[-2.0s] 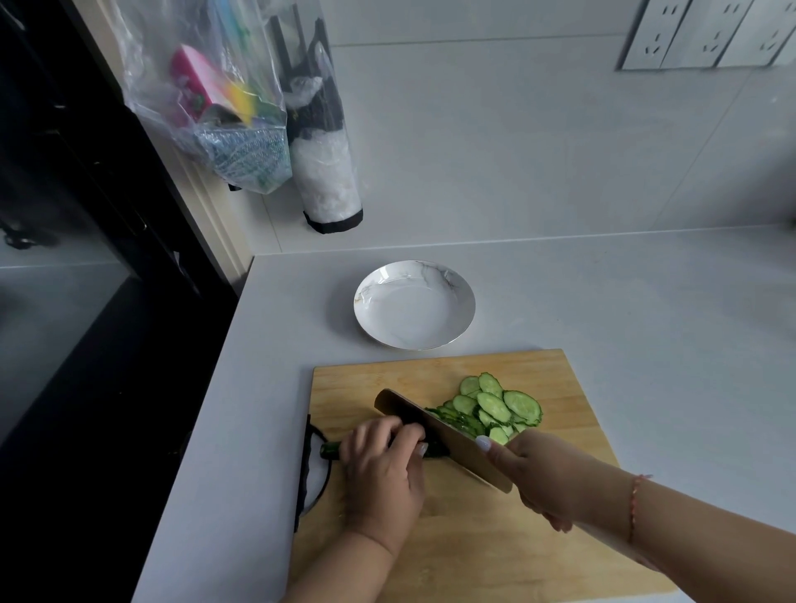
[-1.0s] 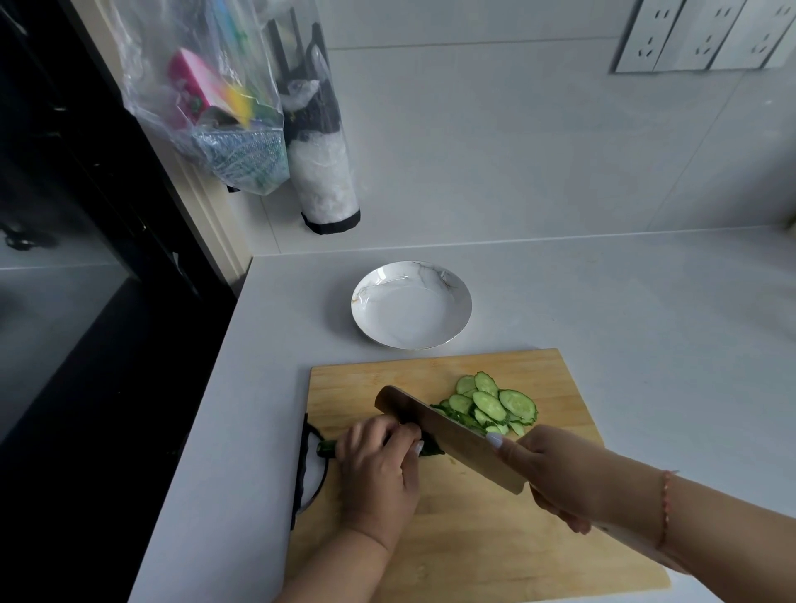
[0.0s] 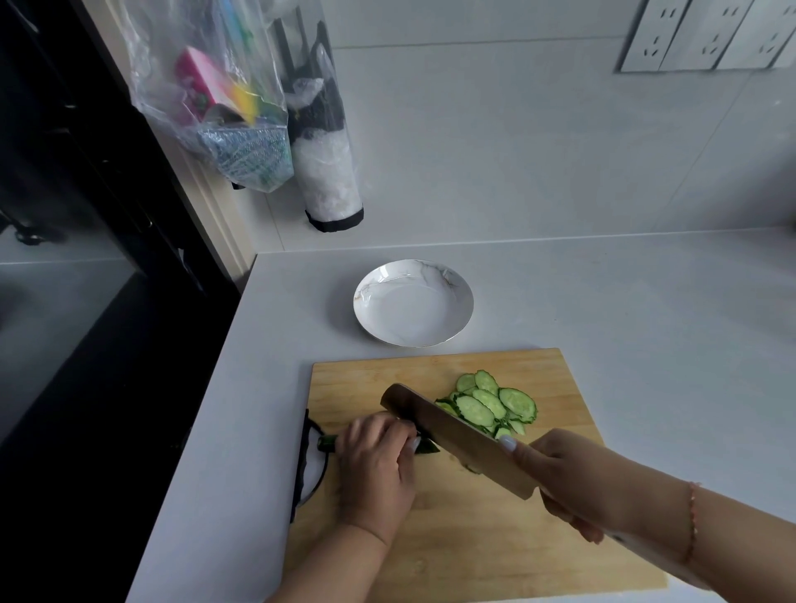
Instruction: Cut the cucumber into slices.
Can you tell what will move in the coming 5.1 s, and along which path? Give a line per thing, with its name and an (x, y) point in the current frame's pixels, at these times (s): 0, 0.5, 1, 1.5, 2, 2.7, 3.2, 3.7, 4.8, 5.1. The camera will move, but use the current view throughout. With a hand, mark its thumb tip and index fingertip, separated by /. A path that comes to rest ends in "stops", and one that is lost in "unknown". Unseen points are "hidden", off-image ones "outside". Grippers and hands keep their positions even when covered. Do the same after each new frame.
kitchen cleaver: (478, 450) (467, 449) (453, 449) (460, 447) (467, 451) (445, 449) (463, 449) (461, 450) (455, 449) (443, 445)
right hand: (496, 438)/(538, 493) (482, 435)/(520, 493) (466, 432)/(512, 491) (476, 434)/(514, 490) (483, 438)/(526, 495) (456, 435)/(499, 493) (480, 437)/(519, 496) (478, 439)/(515, 498) (471, 436)/(513, 493) (460, 432)/(504, 491)

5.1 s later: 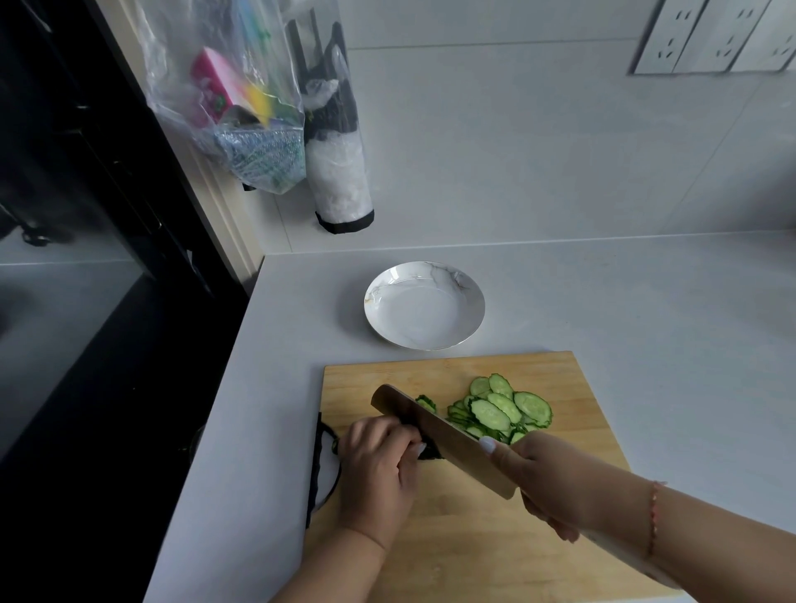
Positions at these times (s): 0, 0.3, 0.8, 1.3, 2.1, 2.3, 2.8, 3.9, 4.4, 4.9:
kitchen cleaver: (463, 450) (453, 454) (458, 454) (471, 456) (452, 452) (455, 452) (490, 439) (489, 442) (491, 446) (476, 446)
dark green cucumber: (404, 448) (403, 449) (403, 448) (402, 448) (400, 448) (400, 447) (430, 448) stops
left hand: (417, 442)/(418, 441) (414, 441)/(415, 439) (407, 444)/(412, 443) (409, 445)/(414, 443) (410, 443)/(409, 442) (397, 465)/(406, 437) (427, 448)/(427, 442) (420, 447)/(428, 444) (418, 442)/(428, 429) (421, 440)/(429, 430)
right hand: (479, 437)/(525, 497) (465, 437)/(511, 496) (472, 442)/(509, 495) (488, 440)/(536, 499) (463, 435)/(507, 496) (467, 434)/(508, 490) (506, 423)/(540, 480) (510, 425)/(540, 494) (508, 432)/(545, 488) (491, 431)/(534, 491)

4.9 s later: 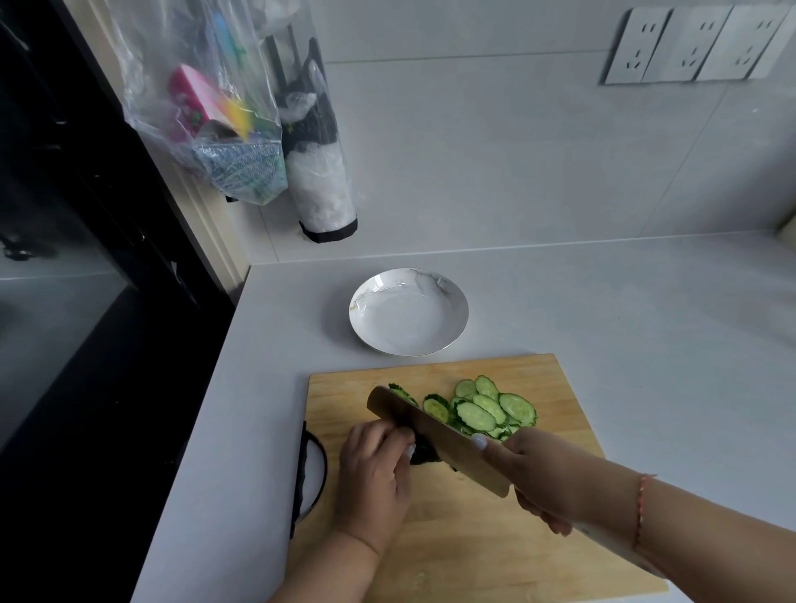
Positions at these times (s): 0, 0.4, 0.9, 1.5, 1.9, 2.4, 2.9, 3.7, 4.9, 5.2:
kitchen cleaver: (456, 450) (446, 454) (460, 452) (463, 457) (446, 459) (455, 457) (468, 463) (445, 459) (436, 462) (437, 460)
left hand: (404, 446)/(412, 436) (405, 448)/(409, 444) (405, 445)/(408, 441) (405, 446)/(408, 443) (404, 447)/(407, 444) (400, 448)/(404, 447) (403, 448)/(406, 447) (393, 450)/(399, 446) (394, 450)/(400, 449) (395, 450)/(396, 444)
right hand: (471, 435)/(513, 493) (454, 441)/(501, 497) (476, 438)/(512, 493) (477, 443)/(521, 500) (452, 444)/(499, 499) (471, 443)/(510, 498) (483, 449)/(529, 507) (455, 442)/(502, 499) (443, 448)/(487, 506) (451, 446)/(490, 502)

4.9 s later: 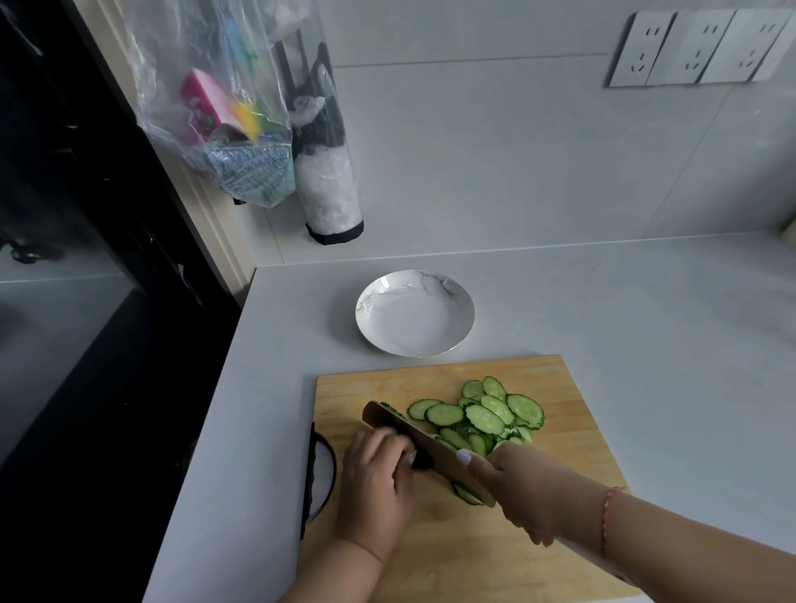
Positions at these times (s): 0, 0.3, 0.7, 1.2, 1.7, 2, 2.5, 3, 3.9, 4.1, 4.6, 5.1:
dark green cucumber: (412, 459) (408, 456) (407, 456) (409, 459) (403, 459) (404, 459) (404, 460) (402, 461) (400, 457) (399, 459) stops
left hand: (403, 451)/(410, 450) (404, 451)/(405, 444) (400, 449)/(405, 446) (402, 454)/(410, 450) (393, 454)/(399, 448) (396, 455)/(402, 452) (396, 455)/(404, 450) (396, 453)/(401, 451) (396, 456)/(398, 456) (396, 456)/(399, 456) (393, 457)/(400, 457) (384, 459)/(390, 455)
right hand: (453, 448)/(497, 505) (461, 446)/(501, 502) (476, 445)/(518, 500) (465, 457)/(506, 514) (450, 451)/(490, 509) (459, 451)/(494, 511) (469, 459)/(507, 519) (440, 456)/(482, 513) (475, 454)/(512, 515) (473, 459)/(513, 523) (451, 457)/(498, 523) (451, 458)/(490, 519)

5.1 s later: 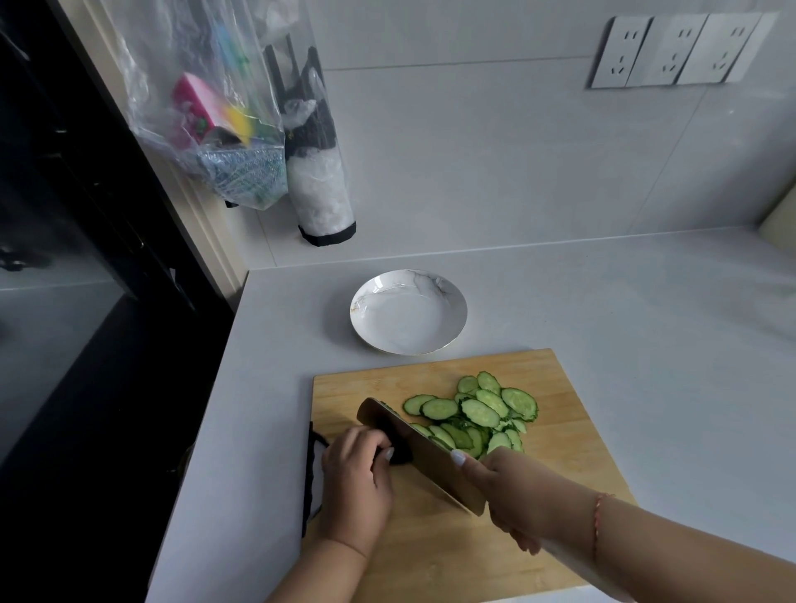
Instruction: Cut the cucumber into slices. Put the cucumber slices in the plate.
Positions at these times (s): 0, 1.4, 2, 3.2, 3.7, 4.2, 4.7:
kitchen cleaver: (438, 465) (423, 467) (432, 471) (414, 471) (435, 470) (476, 436) (511, 451)
dark green cucumber: (392, 454) (391, 458) (386, 455) (385, 458) (374, 448) (358, 411) (364, 408)
left hand: (383, 455)/(388, 451) (384, 460)/(390, 457) (377, 458)/(385, 455) (379, 459)/(385, 459) (370, 470)/(379, 442) (352, 418)/(352, 402) (401, 396)/(400, 380)
right hand: (449, 451)/(488, 509) (433, 456)/(482, 514) (444, 456)/(486, 516) (436, 466)/(455, 501) (454, 446)/(493, 510) (483, 417)/(519, 483) (516, 471)/(520, 455)

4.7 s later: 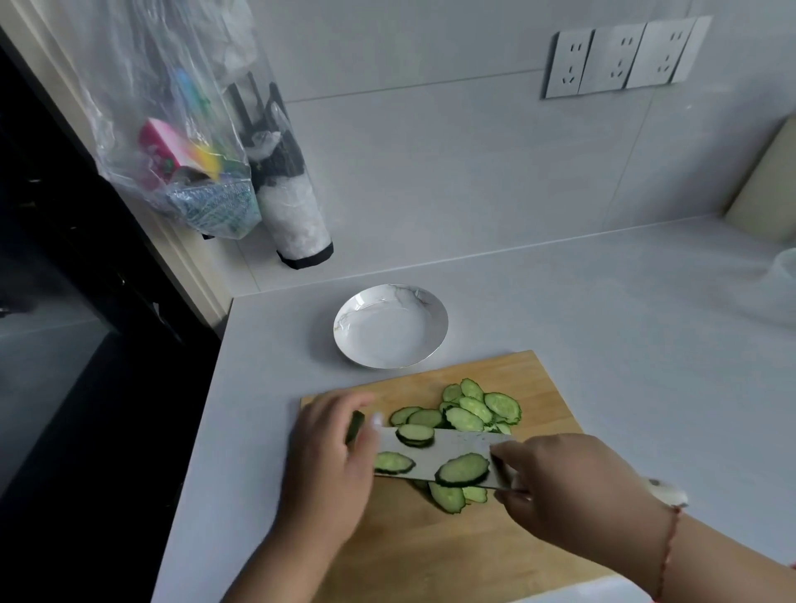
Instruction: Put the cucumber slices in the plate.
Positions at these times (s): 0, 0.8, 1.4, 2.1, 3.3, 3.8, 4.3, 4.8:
kitchen cleaver: (473, 458) (535, 503) (571, 406) (528, 378) (504, 366) stops
small bunch of cucumber slices: hidden hidden hidden hidden (423, 414) (384, 347) stops
larger bunch of cucumber slices: hidden hidden hidden hidden (460, 418) (433, 332) (404, 341) (405, 340)
left hand: (377, 412)/(377, 395) (455, 493)/(453, 433) (411, 462)/(405, 421) (408, 447)/(405, 416) (434, 420)/(418, 402) (381, 335)/(375, 339) (379, 345)/(373, 343) (410, 369)/(404, 375)
right hand: (495, 476)/(500, 459) (593, 570)/(602, 539) (573, 444)/(586, 431) (534, 419)/(540, 420) (459, 426)/(468, 403) (436, 331)/(444, 316) (420, 326)/(416, 314) (432, 366)/(455, 368)

